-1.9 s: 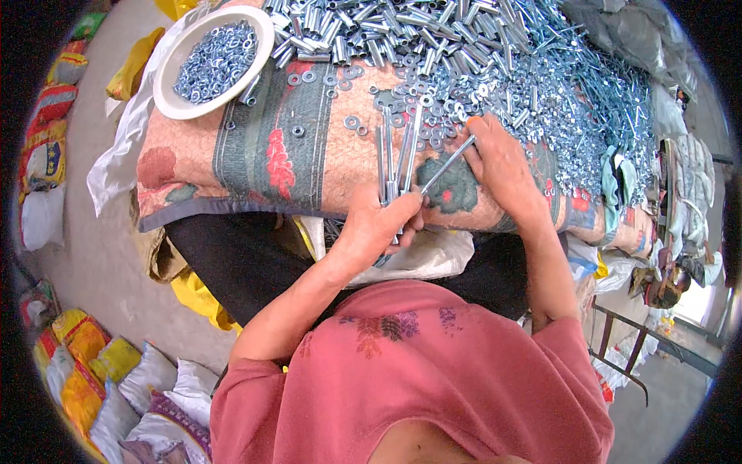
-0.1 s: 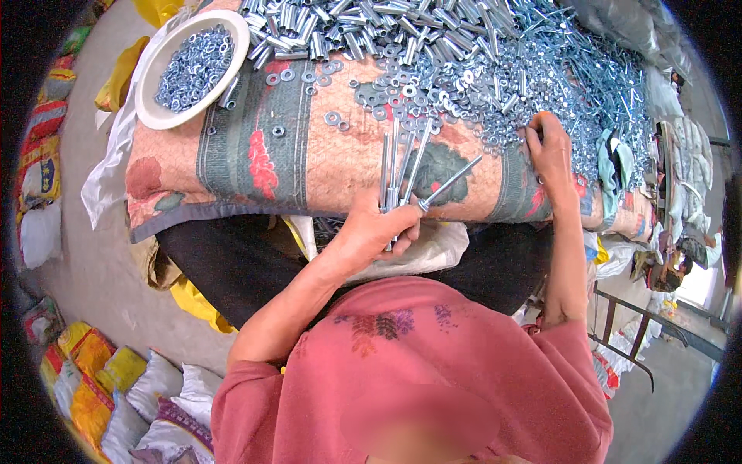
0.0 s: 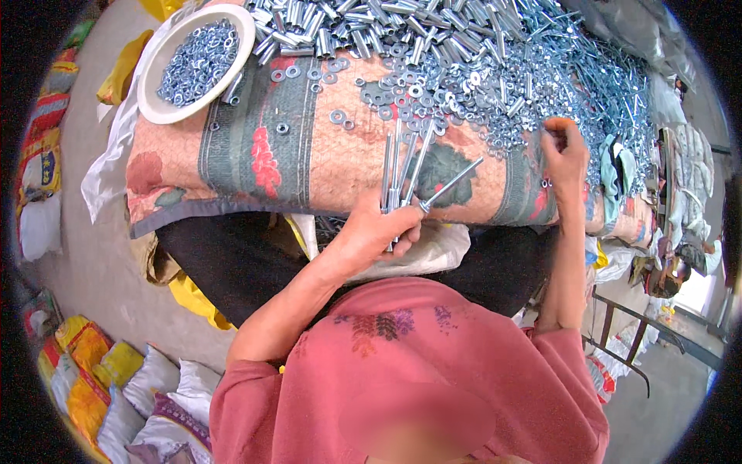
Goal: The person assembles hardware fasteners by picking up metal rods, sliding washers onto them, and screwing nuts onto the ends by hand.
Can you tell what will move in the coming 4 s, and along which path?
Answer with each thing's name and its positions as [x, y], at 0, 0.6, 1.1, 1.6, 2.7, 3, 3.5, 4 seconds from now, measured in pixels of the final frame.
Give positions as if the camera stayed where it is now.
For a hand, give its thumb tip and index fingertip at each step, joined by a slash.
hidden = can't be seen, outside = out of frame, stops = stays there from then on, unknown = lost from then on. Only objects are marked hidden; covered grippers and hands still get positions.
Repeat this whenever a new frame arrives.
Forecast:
bunch of long steel bolts: [398, 186] [397, 193] [380, 179] [380, 176] [366, 171] [390, 184] [366, 169] [370, 180]
long steel bolt with sleeve: [438, 194] [439, 204] [477, 183] [458, 175] [445, 169] [440, 170] hidden hidden
long steel bolt with sleeve: hidden hidden hidden hidden hidden hidden [390, 149] [397, 163]
flat steel washer: hidden hidden hidden hidden hidden hidden [442, 95] [463, 126]
left hand: [422, 213]/[417, 215] [418, 222]/[420, 221] [414, 203]/[416, 202] [408, 202]/[411, 195] [404, 200]/[402, 199] [399, 197]/[396, 183] [397, 192]/[402, 183] [392, 200]/[397, 204]
right hand: [539, 134]/[543, 126] [482, 180]/[480, 166] [493, 180]/[493, 163] [478, 157]/[465, 138] [470, 175]/[453, 157] [431, 180]/[425, 173] [454, 143]/[453, 118] [472, 145]/[471, 136]

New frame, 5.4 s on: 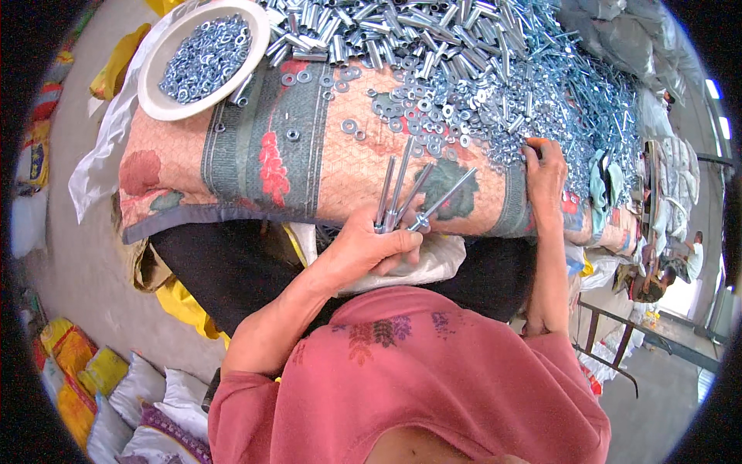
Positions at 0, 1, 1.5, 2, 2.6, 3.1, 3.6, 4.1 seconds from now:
bunch of long steel bolts: [391, 211] [395, 221] [380, 202] [380, 197] [388, 207] [379, 204] [374, 198] [355, 185]
long steel bolt with sleeve: [435, 206] [431, 223] [468, 197] [448, 190] [457, 203] [452, 201] [452, 205] hidden
flat steel washer: [422, 219] [421, 233] [425, 218] [429, 203] [440, 212] [434, 211] hidden hidden
left hand: [419, 237]/[423, 223] [420, 246]/[424, 226] [413, 224]/[413, 224] [408, 220]/[405, 224] [414, 226]/[409, 226] [409, 222]/[406, 225] [400, 213]/[392, 204] [379, 185]/[392, 185]
right hand: [529, 149]/[532, 140] [475, 197]/[469, 178] [469, 201]/[464, 184] [472, 183]/[461, 167] [486, 173]/[459, 160] [478, 180]/[452, 162] [432, 217]/[430, 207] [372, 251]/[395, 183]

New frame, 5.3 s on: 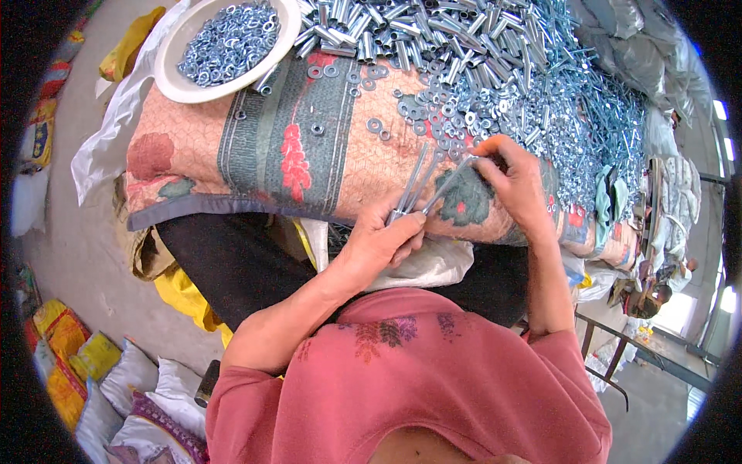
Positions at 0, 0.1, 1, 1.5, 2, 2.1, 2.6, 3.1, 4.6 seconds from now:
bunch of long steel bolts: [403, 206] [404, 211] [410, 215] [420, 221] [411, 218] [416, 218] [412, 215] [417, 219] [411, 212]
long steel bolt with sleeve: [436, 197] [439, 201] [446, 212] [454, 223] [454, 216] [459, 217] [452, 212] [455, 221] [476, 211]
flat steel washer: [473, 154] [482, 162] [484, 182] [491, 185] [441, 227] [445, 227] [438, 222] [441, 233] [462, 219]
left hand: [422, 215]/[431, 209] [425, 220]/[432, 214] [428, 231]/[437, 213] [438, 241]/[447, 237] [432, 236]/[442, 216] [433, 236]/[443, 213] [429, 233]/[437, 215] [433, 237]/[441, 218] [432, 232]/[433, 228]
right hand: [482, 161]/[482, 153] [485, 164]/[485, 159] [484, 186]/[484, 178] [492, 194]/[495, 183] [550, 157]/[560, 136] [550, 157]/[559, 138] [553, 154]/[553, 152] [495, 192]/[494, 179] [468, 213]/[465, 197]

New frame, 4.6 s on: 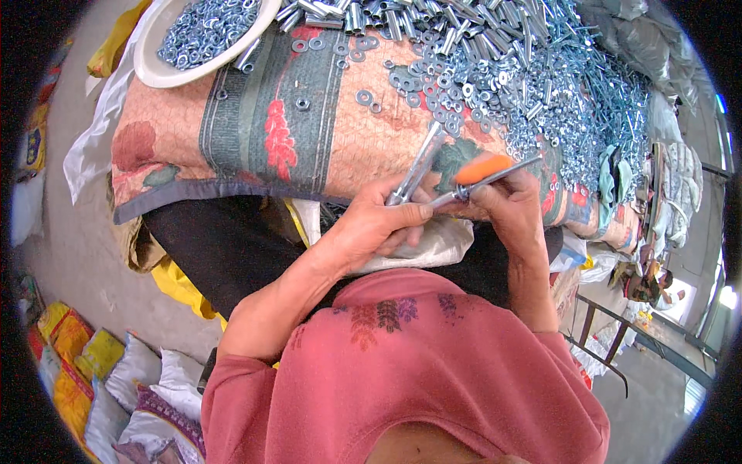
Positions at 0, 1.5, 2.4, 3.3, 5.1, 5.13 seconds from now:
long steel bolt with sleeve: hidden hidden hidden [420, 169] [434, 184] [435, 184]
left hand: [428, 209]/[430, 205] [424, 199]/[416, 198] [417, 187]/[434, 182] [413, 194]/[431, 189] [420, 201]/[428, 202] [421, 202]/[428, 202]
right hand: [467, 188]/[464, 172] [485, 178]/[459, 174] [481, 135]/[482, 117] [507, 139]/[501, 126] [476, 146]/[473, 138] [474, 151]/[470, 144]

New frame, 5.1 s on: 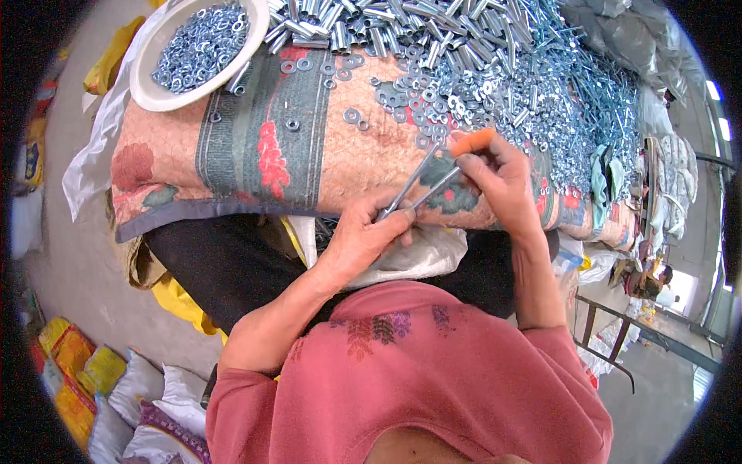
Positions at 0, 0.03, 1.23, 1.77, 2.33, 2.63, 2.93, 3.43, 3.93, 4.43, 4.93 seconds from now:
bunch of long steel bolts: [397, 202] [398, 201] [401, 207] [407, 207] [405, 212] [401, 206] [394, 195] [381, 186] [387, 189] [389, 198] [404, 191]
long steel bolt with sleeve: [424, 197] [426, 197] [433, 208] [436, 214] [437, 220] [440, 212] [464, 195] [454, 176] [454, 180] [461, 208] hidden
flat steel washer: hidden hidden [421, 218] [424, 224] [422, 232] [425, 222] [445, 205] [435, 191] [435, 193] [441, 213] hidden
left hand: [411, 215]/[419, 215] [412, 215]/[419, 215] [418, 223]/[419, 225] [417, 229]/[429, 224] [418, 236]/[430, 234] [419, 225]/[425, 226] [410, 211]/[417, 205] [408, 207]/[404, 212] [411, 212]/[409, 215] [411, 216]/[409, 219] [396, 202]/[399, 217]
right hand: [465, 157]/[461, 150] [463, 162]/[459, 156] [491, 169]/[489, 158] [475, 190]/[476, 175] [462, 208]/[460, 191] [436, 219]/[434, 204] [469, 197]/[465, 178] [481, 177]/[464, 158] [498, 174]/[469, 159] [445, 218]/[442, 199] [469, 202]/[466, 173]

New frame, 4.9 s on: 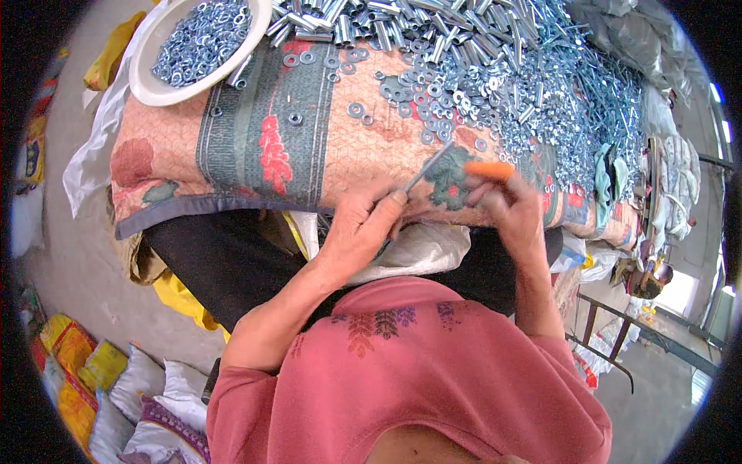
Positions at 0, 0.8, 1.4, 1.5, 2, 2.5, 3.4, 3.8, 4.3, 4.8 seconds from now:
bunch of long steel bolts: [408, 187] [423, 201] [420, 200] [418, 197] [417, 203] [428, 202] [433, 217] [449, 195] [438, 188] [447, 198]
left hand: [400, 198]/[403, 213] [416, 213]/[418, 221] [413, 212]/[415, 220] [412, 209]/[416, 212] [408, 212]/[414, 212] [420, 218]/[419, 211] [421, 229]/[421, 234] [414, 193]/[424, 200] [417, 209]/[425, 225] [422, 226]/[425, 236]
right hand: [474, 198]/[471, 169] [500, 150]/[498, 138] [490, 149]/[489, 143] [487, 151]/[487, 146] [465, 180]/[469, 163] [545, 139]/[549, 135] [468, 200]/[462, 178] [468, 198]/[465, 180] [475, 196]/[467, 161] [483, 209]/[475, 176]

